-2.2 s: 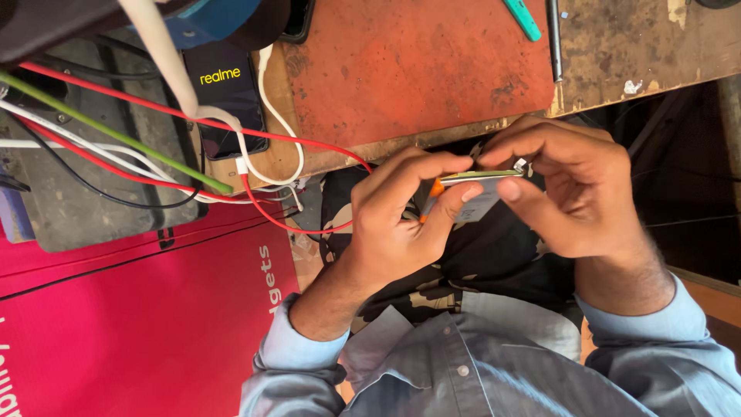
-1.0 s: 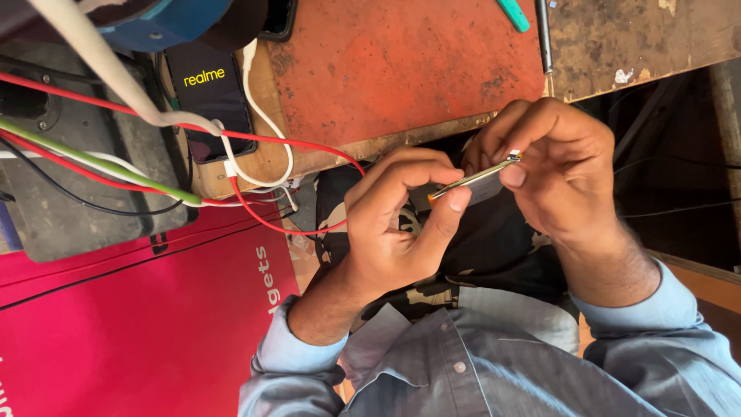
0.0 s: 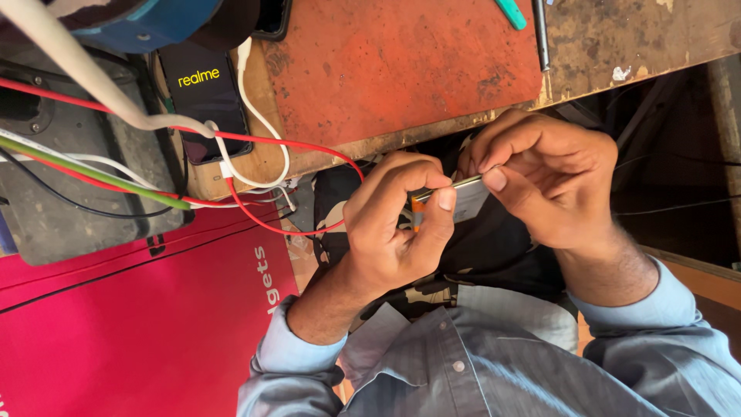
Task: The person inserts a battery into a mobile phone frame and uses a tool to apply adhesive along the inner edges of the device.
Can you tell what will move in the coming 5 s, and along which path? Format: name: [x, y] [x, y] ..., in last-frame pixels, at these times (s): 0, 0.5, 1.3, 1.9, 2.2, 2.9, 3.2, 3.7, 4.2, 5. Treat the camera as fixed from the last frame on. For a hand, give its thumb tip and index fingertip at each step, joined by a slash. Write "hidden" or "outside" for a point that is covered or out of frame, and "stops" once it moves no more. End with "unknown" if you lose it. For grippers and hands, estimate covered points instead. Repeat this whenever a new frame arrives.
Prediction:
white phone battery with orange tab: [459, 197] [460, 184] [458, 179] [562, 170] [540, 133] [456, 157] [454, 167] [445, 160] [432, 92] [439, 119]
opened black phone frame: hidden hidden outside outside outside outside outside outside [396, 122] [400, 147]
teal toothbrush: [508, 12] [508, 12] [508, 12] [508, 12] [508, 12] [508, 12] [508, 12] [508, 12] [508, 12] outside
left hand: [446, 188]/[435, 176] [452, 176]/[445, 157] [461, 183]/[449, 170] [576, 176]/[543, 178] [529, 117]/[531, 121] [457, 159]/[443, 100] [457, 170]/[450, 116] [446, 168]/[430, 124] [393, 126]/[407, 115] [397, 152]/[412, 144]
right hand: [487, 168]/[489, 168] [501, 149]/[499, 138] [478, 160]/[479, 144] [587, 272]/[600, 247] [577, 232]/[592, 237] outside outside outside [453, 109]/[477, 61] outside

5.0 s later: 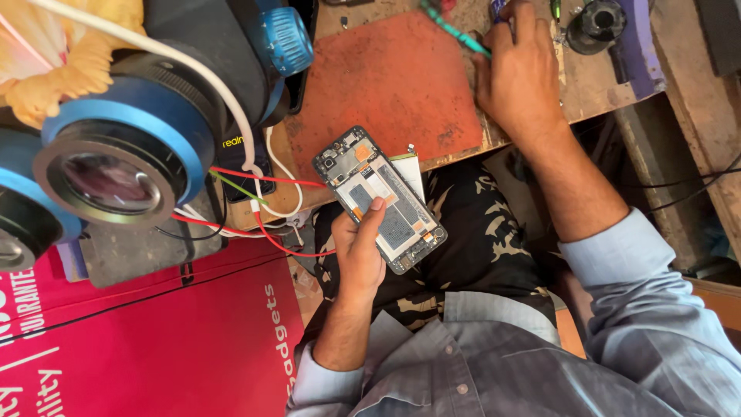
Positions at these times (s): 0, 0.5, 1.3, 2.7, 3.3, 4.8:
white phone battery with orange tab: [409, 176] [424, 184] [454, 188] [435, 246] [433, 251] [444, 247]
opened black phone frame: [380, 199] [393, 203] [380, 185] [433, 225] [433, 229] [445, 226]
teal toothbrush: [456, 32] [477, 41] [528, 63] [528, 63] hidden hidden
left hand: [377, 204]/[390, 196] [386, 210]/[401, 202] [389, 205]/[366, 164] [430, 251]/[417, 208] [430, 248]/[419, 211] [443, 254]/[429, 219]

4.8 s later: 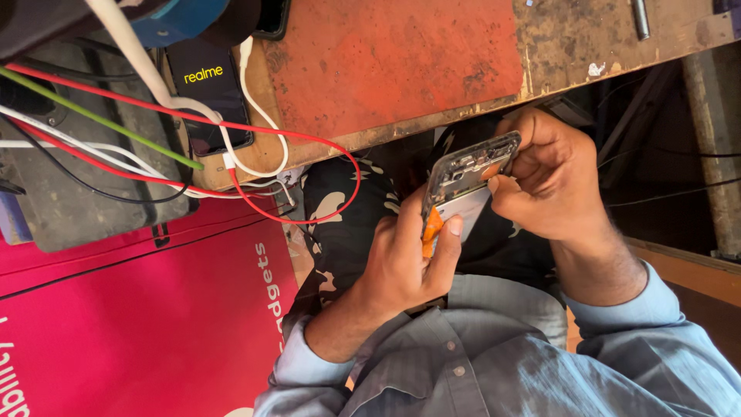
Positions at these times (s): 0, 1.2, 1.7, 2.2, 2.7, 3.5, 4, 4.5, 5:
white phone battery with orange tab: [459, 215] [438, 217] hidden hidden hidden hidden hidden hidden hidden
opened black phone frame: [461, 191] [407, 200] [406, 204] [414, 208] [410, 206] stops
left hand: [458, 224]/[444, 183] [378, 212]/[378, 139] [399, 207]/[382, 183] [413, 211]/[390, 189] [417, 214]/[385, 192] stops
right hand: [491, 178]/[501, 164] [430, 242]/[430, 200] [448, 235]/[441, 212] [451, 219]/[451, 220] [453, 223]/[454, 223] stops

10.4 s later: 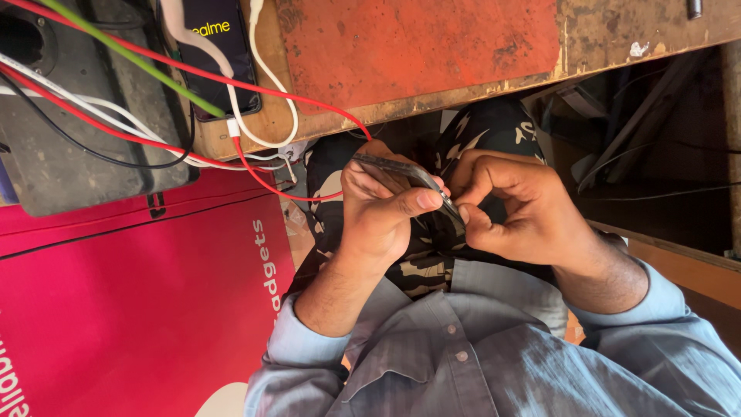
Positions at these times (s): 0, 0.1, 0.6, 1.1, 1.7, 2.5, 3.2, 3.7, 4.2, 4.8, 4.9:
opened black phone frame: [420, 186] [420, 186] [421, 186] [421, 186] [422, 185] [422, 186] [422, 186] [420, 186] [421, 179] [451, 168] [459, 171]
left hand: [433, 200]/[408, 183] [436, 200]/[415, 190] [434, 200]/[408, 183] [435, 200]/[407, 181] [435, 199]/[408, 182] [437, 199]/[409, 182] [436, 199]/[405, 179] [435, 199]/[412, 184] [373, 152]/[391, 133] [422, 303]/[360, 170] [445, 290]/[392, 207]
right hand: [463, 215]/[471, 213] [464, 215]/[472, 213] [464, 215]/[472, 213] [461, 215]/[472, 213] [463, 213]/[473, 212] [463, 213]/[473, 212] [464, 214]/[474, 213] [463, 212]/[471, 212] [451, 212]/[445, 187] [489, 169]/[471, 157] [489, 170]/[474, 162]

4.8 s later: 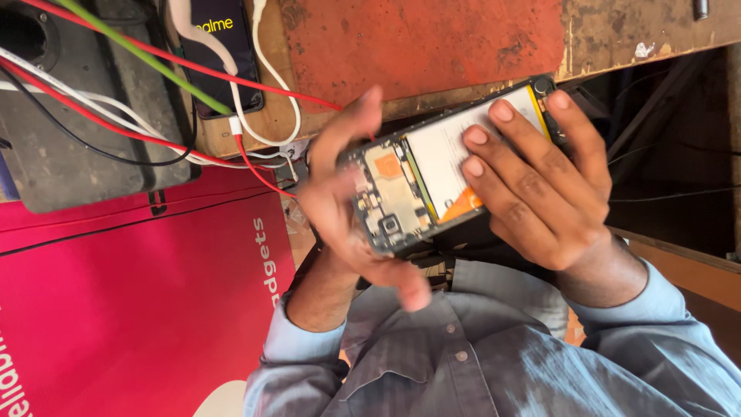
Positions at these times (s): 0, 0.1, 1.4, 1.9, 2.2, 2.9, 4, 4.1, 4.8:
white phone battery with orange tab: [475, 153] [478, 157] [483, 56] [505, 30] [508, 33] [516, 17] [518, 34] stops
opened black phone frame: [454, 166] [462, 168] [468, 77] [493, 49] [495, 49] [495, 39] [499, 59] stops
silver metal craft knife: [702, 8] [702, 8] [702, 8] [702, 8] [705, 17] [712, 37] [638, 102] [637, 103] [635, 107]
left hand: [424, 300]/[362, 166] [447, 288]/[394, 204] [447, 116]/[430, 85] [433, 89]/[428, 70] [432, 90]/[427, 71] [424, 80]/[420, 62] [439, 94]/[431, 75] stops
right hand: [491, 166]/[473, 155] [492, 168]/[477, 160] [518, 63]/[497, 44] [687, 20]/outside [732, 16]/[736, 20] [668, 24]/[659, 32] [582, 80]/[588, 73] [572, 90]/[581, 83] [565, 92]/[571, 84]

